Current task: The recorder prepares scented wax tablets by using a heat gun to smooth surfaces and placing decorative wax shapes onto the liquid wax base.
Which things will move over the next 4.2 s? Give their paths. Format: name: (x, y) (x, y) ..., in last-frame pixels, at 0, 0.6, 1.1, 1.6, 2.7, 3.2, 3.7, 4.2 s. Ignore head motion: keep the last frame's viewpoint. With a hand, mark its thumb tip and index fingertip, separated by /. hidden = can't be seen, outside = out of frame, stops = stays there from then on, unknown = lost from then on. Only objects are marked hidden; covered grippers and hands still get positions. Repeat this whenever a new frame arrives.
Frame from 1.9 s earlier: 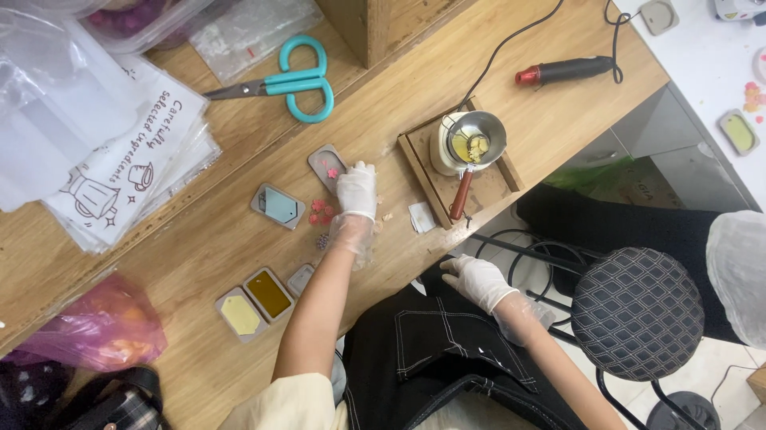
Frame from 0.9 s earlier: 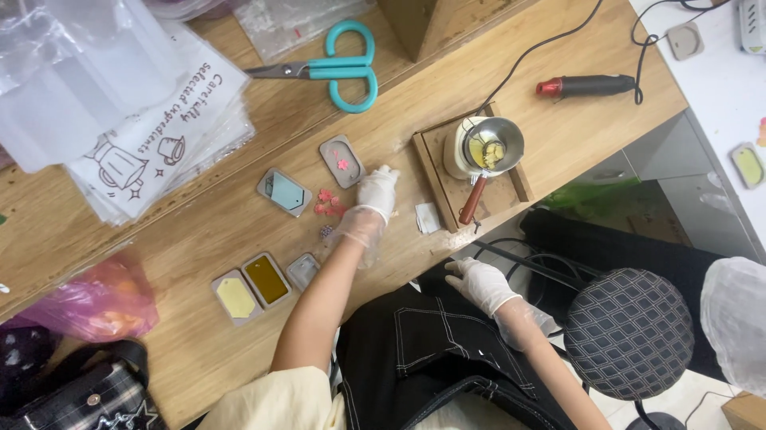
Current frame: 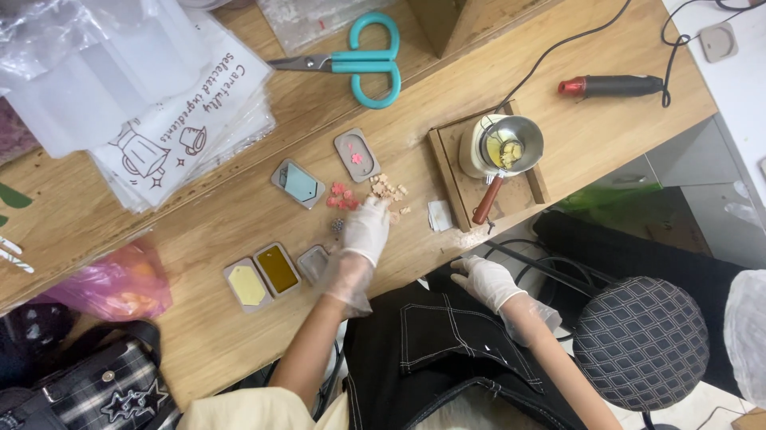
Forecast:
round pink wax flower: hidden (379, 211) (377, 209) (332, 176) stops
left hand: (382, 210)/(381, 203) (381, 221)/(370, 207) (380, 211)/(370, 210) (337, 181)/(323, 175) (362, 191)/(361, 188) (365, 185)/(369, 183) (370, 186)/(375, 186) (390, 178)/(393, 178)

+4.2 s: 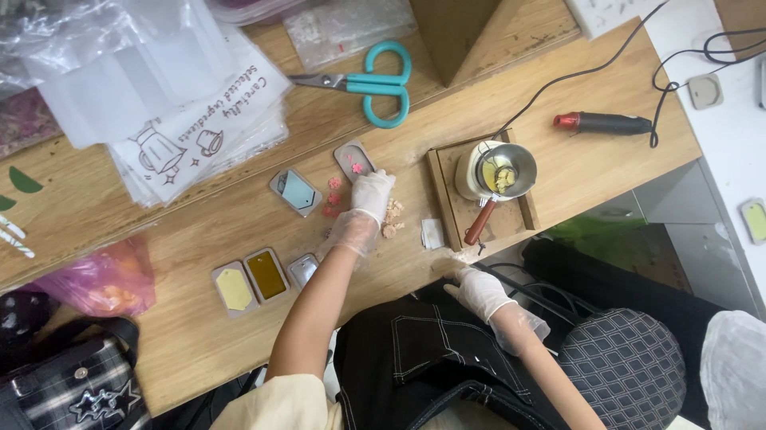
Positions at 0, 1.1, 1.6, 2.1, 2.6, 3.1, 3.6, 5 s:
left hand: (385, 185)/(389, 186) (389, 170)/(390, 168) (390, 172)/(391, 170) (390, 175)/(393, 178) (390, 190)/(393, 189) (312, 197)/(275, 181) (308, 201)/(297, 201) (279, 210)/(267, 210)
right hand: (447, 289)/(447, 277) (464, 291)/(466, 279) (464, 293)/(466, 281) (463, 292)/(466, 280) (461, 291)/(463, 279) (454, 297)/(455, 286) (446, 288)/(448, 279) (440, 302)/(444, 291)

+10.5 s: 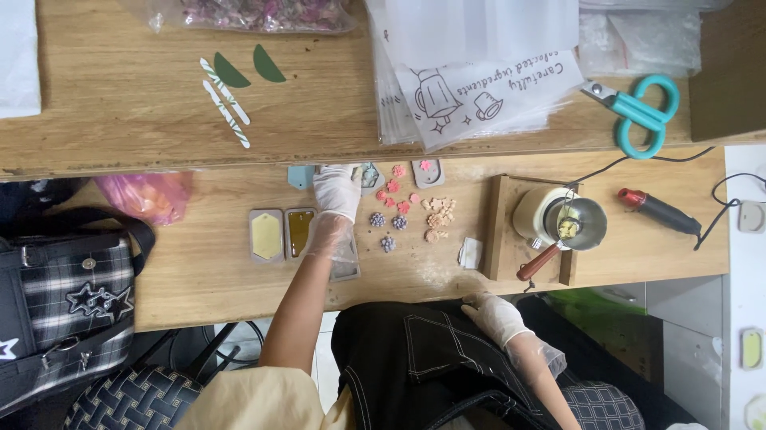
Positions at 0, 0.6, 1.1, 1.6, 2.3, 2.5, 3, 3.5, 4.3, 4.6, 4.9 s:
left hand: (363, 165)/(352, 160) (362, 174)/(353, 171) (354, 177)/(347, 172) (359, 183)/(361, 171) (367, 165)/(361, 161) (366, 163)/(360, 159) (362, 173)/(354, 163) (358, 160)/(339, 161) (356, 171)/(349, 172) (362, 171)/(355, 170) (364, 185)/(359, 176)

